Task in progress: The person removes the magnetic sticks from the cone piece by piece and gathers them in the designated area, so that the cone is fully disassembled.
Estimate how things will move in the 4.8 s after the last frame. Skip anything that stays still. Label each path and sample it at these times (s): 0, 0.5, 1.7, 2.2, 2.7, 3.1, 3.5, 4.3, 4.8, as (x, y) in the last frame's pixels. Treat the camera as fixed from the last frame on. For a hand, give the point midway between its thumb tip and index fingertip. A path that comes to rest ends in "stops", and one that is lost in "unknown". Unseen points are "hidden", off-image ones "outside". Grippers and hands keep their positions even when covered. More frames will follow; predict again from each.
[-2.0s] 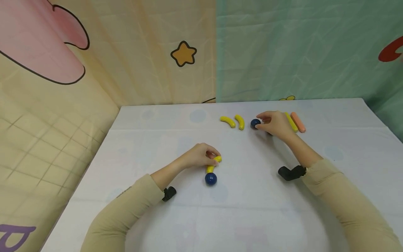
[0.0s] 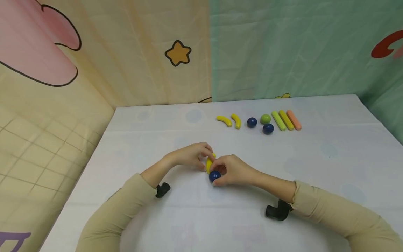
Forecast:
yellow curved magnetic stick: (209, 164) (209, 165) (211, 164) (212, 165) (213, 166) (206, 169) (203, 164) (202, 145) (206, 135)
dark blue magnetic ball: (215, 176) (221, 171) (229, 163) (229, 163) (230, 166) (241, 157) (253, 154) (264, 137) (263, 130)
left hand: (208, 167) (209, 169) (212, 169) (212, 170) (213, 171) (205, 173) (201, 168) (203, 148) (207, 138)
right hand: (211, 180) (217, 173) (226, 162) (227, 163) (228, 166) (240, 158) (252, 153) (263, 137) (261, 130)

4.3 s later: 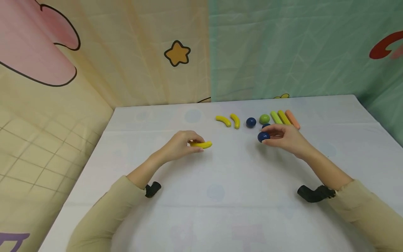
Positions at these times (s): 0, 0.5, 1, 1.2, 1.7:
yellow curved magnetic stick: (201, 145) (205, 135) (206, 127) (207, 126) hidden
dark blue magnetic ball: (263, 137) (262, 131) (259, 128) (259, 128) hidden
left hand: (202, 148) (207, 138) (206, 129) (206, 128) unknown
right hand: (262, 137) (260, 130) (257, 128) (257, 128) unknown

